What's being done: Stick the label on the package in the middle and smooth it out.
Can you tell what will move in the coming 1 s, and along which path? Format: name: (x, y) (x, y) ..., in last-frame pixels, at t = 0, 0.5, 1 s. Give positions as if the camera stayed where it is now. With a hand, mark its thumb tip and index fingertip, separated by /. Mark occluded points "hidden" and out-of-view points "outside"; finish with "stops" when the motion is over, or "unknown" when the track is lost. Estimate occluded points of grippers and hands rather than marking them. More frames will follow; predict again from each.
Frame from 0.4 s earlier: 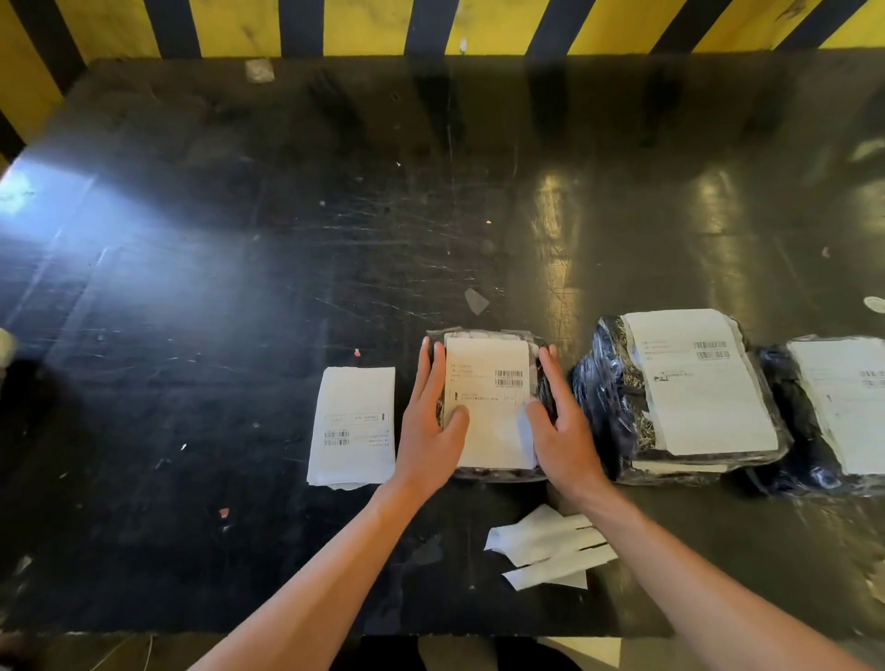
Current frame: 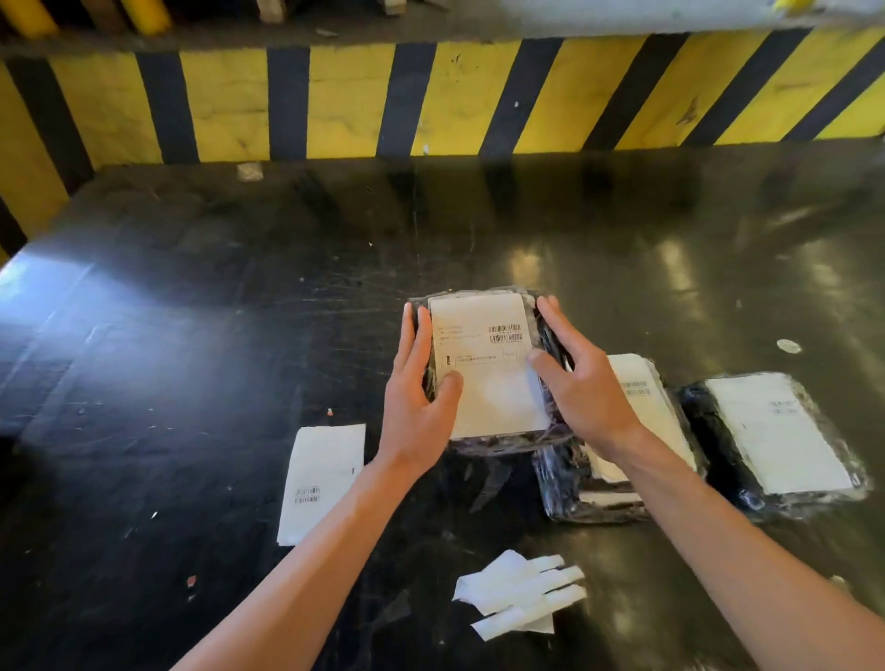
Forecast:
black plastic-wrapped package with white label: (488, 369) (738, 367) (796, 407)
left hand: (456, 363)/(424, 302) (721, 350)/(669, 287) (773, 401)/(718, 350)
right hand: (532, 346)/(543, 294) (794, 353)/(804, 304) (838, 391)/(825, 349)

